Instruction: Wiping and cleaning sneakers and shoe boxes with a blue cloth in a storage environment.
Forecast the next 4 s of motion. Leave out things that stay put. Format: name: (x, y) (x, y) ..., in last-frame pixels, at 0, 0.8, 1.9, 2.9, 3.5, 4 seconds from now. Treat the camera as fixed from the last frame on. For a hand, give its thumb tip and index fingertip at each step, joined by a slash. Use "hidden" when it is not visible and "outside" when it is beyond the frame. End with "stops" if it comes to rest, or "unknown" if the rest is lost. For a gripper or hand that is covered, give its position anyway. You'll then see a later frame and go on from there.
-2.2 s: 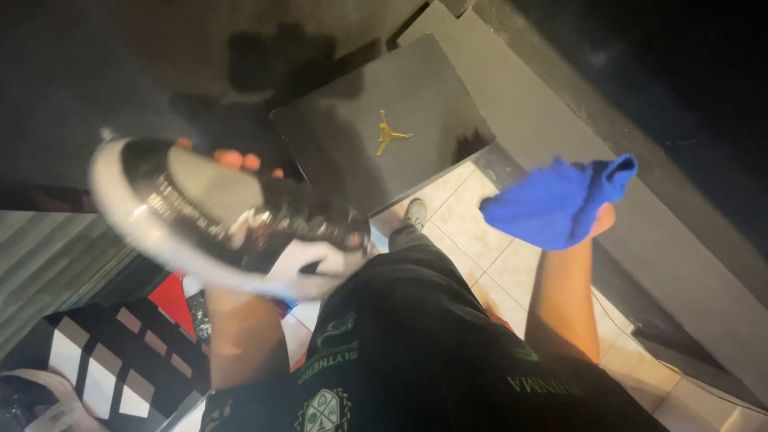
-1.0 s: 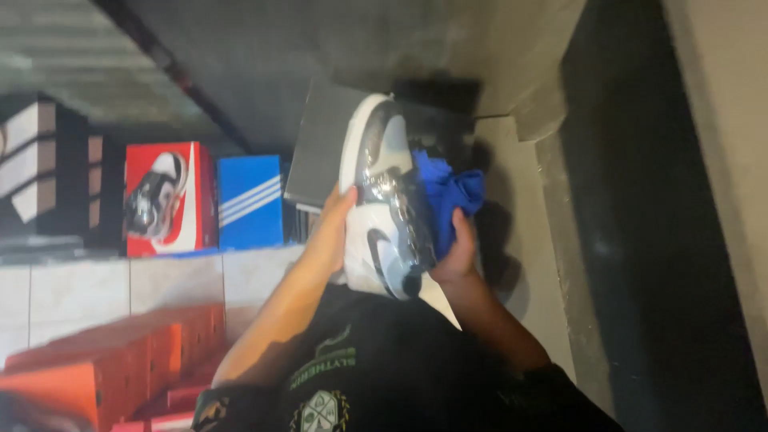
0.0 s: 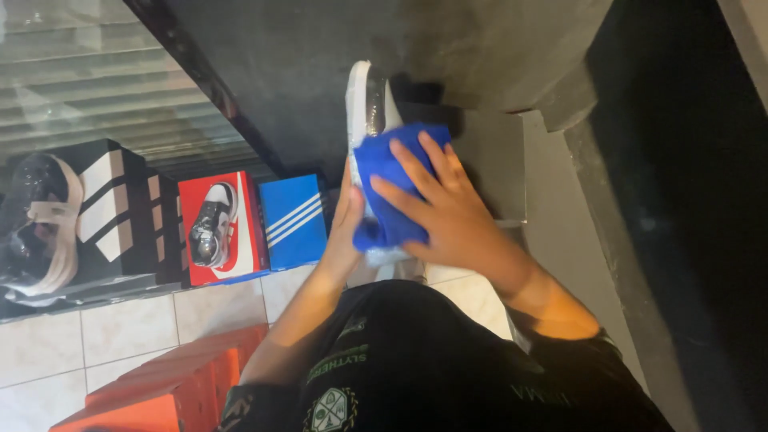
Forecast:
black and white plastic-wrapped sneaker: (378, 168) (382, 163) (391, 191) (389, 194) (394, 208) (396, 208)
blue cloth: (396, 182) (382, 191) (391, 177) (395, 193) (422, 146) (421, 143)
left hand: (361, 179)/(358, 143) (361, 193)/(369, 155) (361, 213)/(376, 163) (350, 244)/(362, 175) (362, 242)/(374, 187) (364, 236)/(379, 184)
right hand: (413, 224)/(389, 173) (383, 237)/(362, 183) (395, 246)/(366, 185) (391, 267)/(373, 209) (425, 224)/(403, 159) (410, 203)/(398, 149)

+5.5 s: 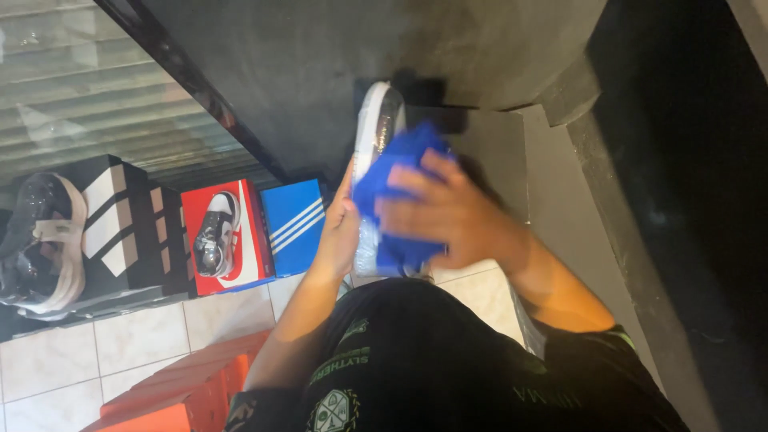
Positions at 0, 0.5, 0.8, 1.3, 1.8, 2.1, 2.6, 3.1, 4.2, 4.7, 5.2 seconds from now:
black and white plastic-wrapped sneaker: (378, 178) (378, 171) (377, 176) (371, 188) (364, 191) (370, 202) (365, 205) (354, 207) (377, 212) (370, 198) (378, 208)
blue cloth: (406, 196) (416, 208) (415, 235) (401, 197) (379, 197) (394, 166) (367, 188) (372, 221) (379, 175) (376, 222) (408, 166)
left hand: (348, 203)/(360, 155) (350, 197)/(361, 148) (341, 198)/(352, 156) (333, 205)/(350, 171) (329, 197)/(346, 169) (312, 200)/(331, 178) (296, 208)/(320, 190) (292, 212)/(320, 195) (288, 218)/(326, 204) (296, 208)/(338, 196) (311, 195)/(358, 182)
right hand: (410, 255)/(382, 213) (426, 274)/(387, 236) (437, 286)/(388, 253) (431, 276)/(373, 228) (396, 273)/(351, 219) (396, 245)/(363, 188) (370, 259)/(333, 210) (401, 271)/(355, 230) (397, 259)/(355, 210) (411, 285)/(355, 244) (421, 241)/(391, 185)

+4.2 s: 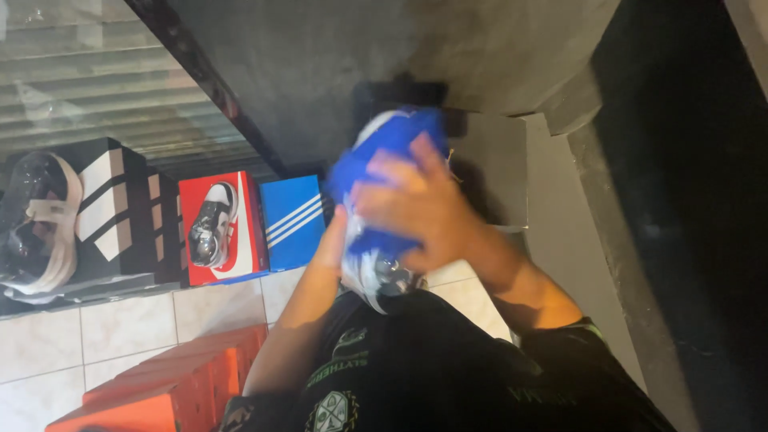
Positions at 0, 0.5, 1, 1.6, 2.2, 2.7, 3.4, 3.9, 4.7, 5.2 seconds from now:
black and white plastic-wrapped sneaker: (378, 214) (372, 199) (379, 210) (382, 188) (384, 206) (363, 203) (389, 217) (390, 209) (387, 213) (386, 228)
blue cloth: (386, 180) (381, 227) (415, 172) (446, 183) (417, 181) (395, 227) (395, 205) (379, 240) (373, 237) (390, 210)
left hand: (289, 216)/(327, 203) (297, 206)/(340, 195) (313, 194)/(361, 183) (338, 182)/(356, 169) (356, 189)/(365, 174) (359, 197)/(370, 188) (331, 224)/(346, 218) (336, 223)/(351, 220) (364, 206)/(379, 208) (375, 201)/(388, 203)
right hand: (401, 265)/(360, 214) (413, 293)/(358, 248) (424, 248)/(396, 190) (442, 219)/(434, 151) (411, 249)/(410, 184) (405, 279)/(386, 226) (417, 284)/(370, 229) (411, 307)/(353, 263) (398, 303)/(343, 258) (408, 276)/(362, 227)

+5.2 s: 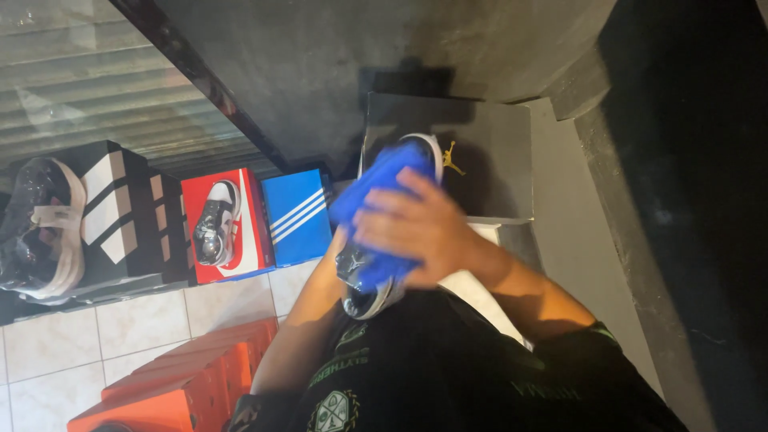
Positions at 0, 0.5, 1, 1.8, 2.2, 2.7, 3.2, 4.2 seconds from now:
black and white plastic-wrapped sneaker: (384, 226) (384, 226) (385, 215) (385, 204) (389, 208) (385, 218) (354, 198) (359, 186)
blue cloth: (384, 214) (411, 154) (396, 164) (389, 167) (396, 153) (405, 176) (396, 209) (396, 222)
left hand: (372, 198)/(385, 200) (367, 202)/(376, 190) (360, 210)/(366, 196) (348, 204)/(355, 194) (362, 212)/(357, 191) (348, 210)/(367, 201) (344, 187)/(355, 166) (331, 184)/(333, 160)
right hand: (404, 280)/(357, 231) (405, 240)/(372, 185) (382, 244)/(357, 189) (372, 238)/(350, 185) (372, 232)/(352, 195) (396, 271)/(374, 213) (399, 270)/(392, 203) (402, 279)/(384, 215)

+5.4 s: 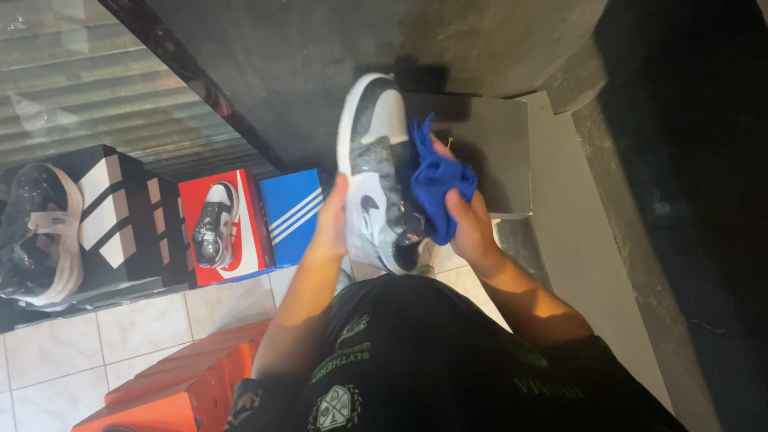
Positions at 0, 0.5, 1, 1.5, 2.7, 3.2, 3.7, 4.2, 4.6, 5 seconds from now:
black and white plastic-wrapped sneaker: (379, 176) (390, 193) (390, 189) (400, 193) (394, 195) (394, 190) (389, 193) (396, 208) (396, 199) (375, 179)
blue cloth: (439, 182) (408, 155) (419, 173) (417, 154) (416, 169) (417, 167) (402, 173) (416, 149) (418, 146) (408, 181)
left hand: (346, 177)/(369, 172) (365, 195)/(361, 163) (371, 196)/(367, 163) (382, 204)/(379, 166) (371, 214)/(373, 172) (374, 205)/(379, 158) (338, 197)/(384, 184) (362, 202)/(392, 163) (369, 203)/(378, 165) (338, 194)/(348, 161)
right hand: (452, 186)/(440, 155) (399, 195)/(407, 138) (391, 228)/(391, 170) (401, 198)/(410, 137) (395, 235)/(390, 176) (394, 228)/(387, 162) (389, 258)/(361, 225) (397, 215)/(381, 163) (412, 173)/(427, 107) (394, 224)/(387, 167)

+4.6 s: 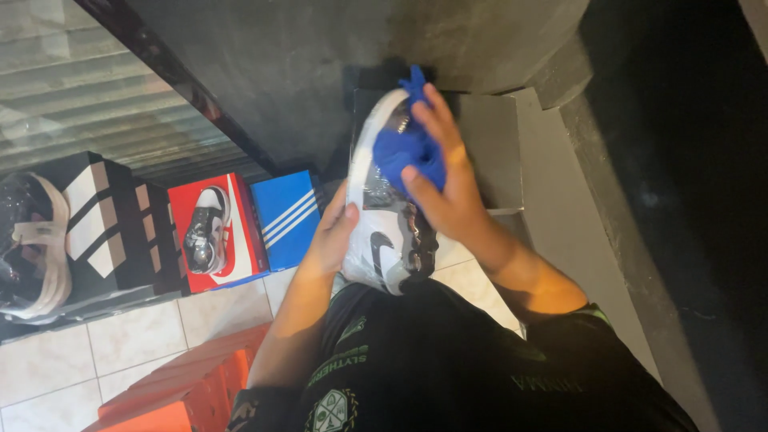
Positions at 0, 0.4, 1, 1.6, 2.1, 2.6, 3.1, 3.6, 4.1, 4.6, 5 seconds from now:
black and white plastic-wrapped sneaker: (389, 198) (367, 178) (343, 157) (303, 156) (267, 169) (277, 157) (325, 142) (329, 141) (318, 143) (332, 151) (350, 151)
blue cloth: (409, 144) (401, 179) (404, 188) (409, 194) (388, 189) (416, 215) (423, 233) (407, 204) (387, 215) (389, 215) (433, 206)
left hand: (362, 203)/(370, 165) (331, 195)/(340, 162) (323, 180)/(309, 141) (286, 190)/(264, 156) (288, 224)/(320, 186) (279, 219)/(276, 165) (280, 185)/(309, 133) (307, 177)/(334, 147) (290, 169)/(335, 153) (291, 163)/(332, 143) (282, 169)/(313, 140)
right hand: (404, 171)/(417, 104) (388, 223)/(379, 166) (390, 235)/(383, 188) (390, 244)/(394, 202) (364, 262)/(340, 223) (405, 207)/(442, 145) (394, 246)/(428, 160) (399, 226)/(417, 142) (379, 239)/(383, 180) (385, 234)/(393, 160) (430, 226)/(430, 152)

